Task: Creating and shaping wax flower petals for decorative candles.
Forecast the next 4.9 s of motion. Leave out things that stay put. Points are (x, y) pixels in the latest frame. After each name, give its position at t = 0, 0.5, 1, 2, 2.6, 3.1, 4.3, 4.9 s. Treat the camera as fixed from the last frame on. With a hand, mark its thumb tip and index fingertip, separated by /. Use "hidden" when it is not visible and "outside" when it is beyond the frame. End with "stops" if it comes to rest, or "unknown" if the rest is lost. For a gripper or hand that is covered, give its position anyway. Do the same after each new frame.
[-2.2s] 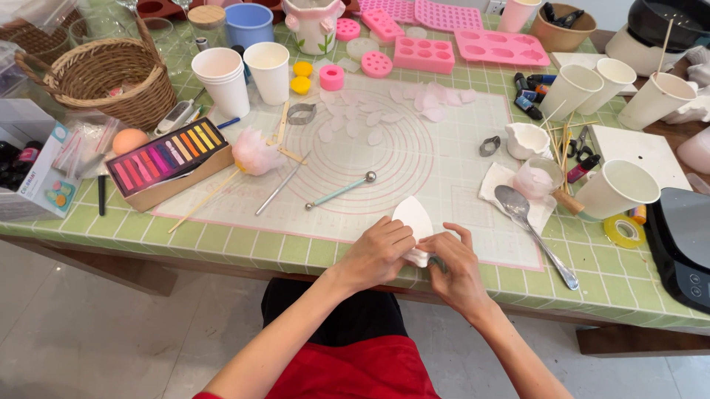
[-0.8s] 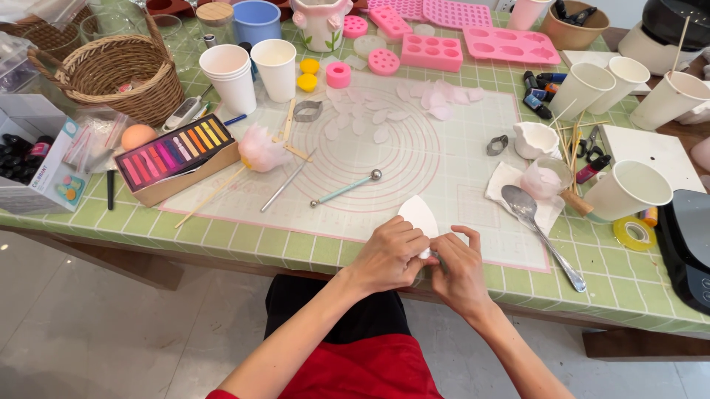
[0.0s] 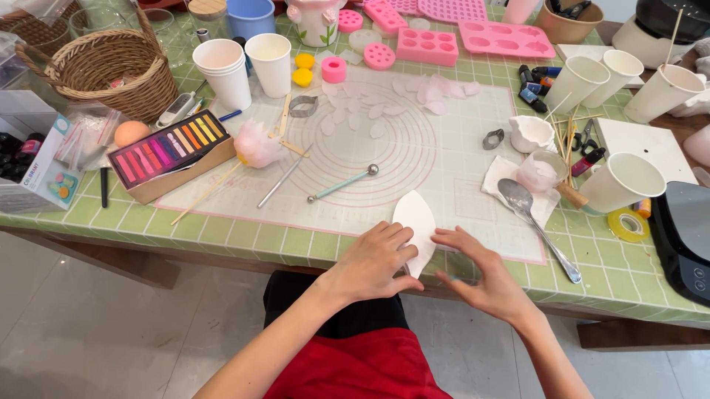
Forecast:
teal ball-tipped modeling tool: (342, 185) (342, 185) (342, 185) (342, 185) (342, 185) (356, 176) (449, 208) (440, 217)
white leaf-shaped veiner mold top half: (417, 227) (421, 226) (411, 203) (418, 233) (426, 236) stops
pale pink wax petal: hidden hidden hidden (486, 224) (444, 237) (456, 214) (464, 219) (461, 214)
left hand: (419, 290)/(409, 258) (426, 252)/(420, 248) (399, 174)/(401, 195) (431, 237)/(422, 231) (437, 228)/(433, 223) (356, 194)/(347, 181) (439, 217)/(420, 222) (430, 226)/(421, 221)
right hand: (437, 279)/(432, 238) (469, 241)/(463, 227) (417, 274)/(425, 240) (510, 226)/(490, 235) (474, 210)/(427, 192) (480, 194)/(445, 176) (497, 197)/(466, 183) (498, 198)/(460, 180)

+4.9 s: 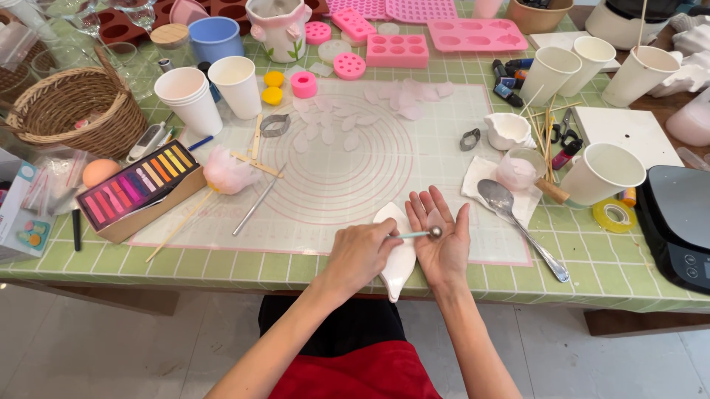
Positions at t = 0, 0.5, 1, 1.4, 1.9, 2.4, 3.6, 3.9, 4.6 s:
teal ball-tipped modeling tool: (404, 236) (405, 229) (403, 237) (402, 223) (410, 231) (410, 228) (402, 228) (412, 238) (413, 252)
left hand: (401, 243)/(391, 238) (399, 235)/(383, 244) (401, 241)/(388, 236) (400, 226)/(383, 235) (407, 236)/(393, 236) (399, 228)/(387, 238) (397, 232)/(379, 236) (402, 240)/(387, 245) (407, 263)/(394, 264)
right hand: (470, 205)/(431, 190) (468, 204)/(428, 191) (466, 204)/(428, 190) (467, 203)/(428, 188) (475, 206)/(430, 189) (474, 207)/(433, 191) (470, 206)/(429, 190) (482, 209)/(434, 189) (491, 209)/(430, 189)

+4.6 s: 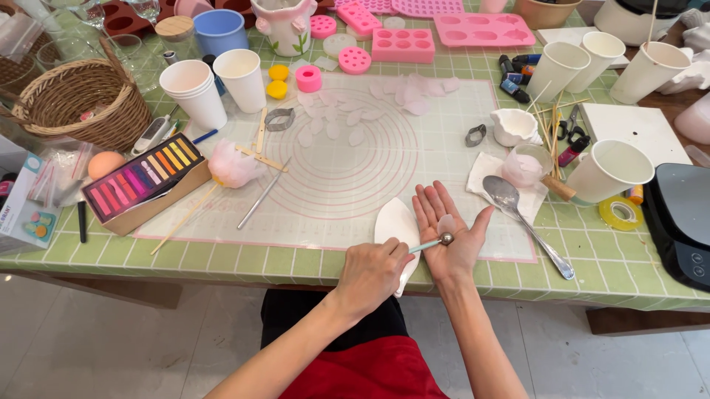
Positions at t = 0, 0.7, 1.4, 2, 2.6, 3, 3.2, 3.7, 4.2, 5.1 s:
teal ball-tipped modeling tool: (418, 247) (412, 234) (317, 185) (285, 190) stops
pale pink wax petal: (447, 225) (444, 219) (428, 216) (390, 217) (385, 217) (383, 218) (384, 217) (383, 214) (386, 212) (379, 199)
left hand: (412, 258)/(399, 259) (416, 233)/(398, 242) (320, 193)/(312, 194) (389, 206)/(383, 207) (379, 215)/(385, 207) (376, 209)/(379, 208) (373, 207)/(380, 203) (371, 205)/(380, 199) (378, 206)/(383, 200) (373, 198)/(368, 195)
right hand: (497, 205)/(435, 184) (488, 202)/(428, 190) (427, 215)/(414, 180) (393, 216)/(384, 189) (393, 219)/(375, 225) (389, 220)/(372, 224) (389, 219)/(371, 219) (391, 221)/(372, 216) (396, 214)/(377, 209) (392, 201)/(390, 194)

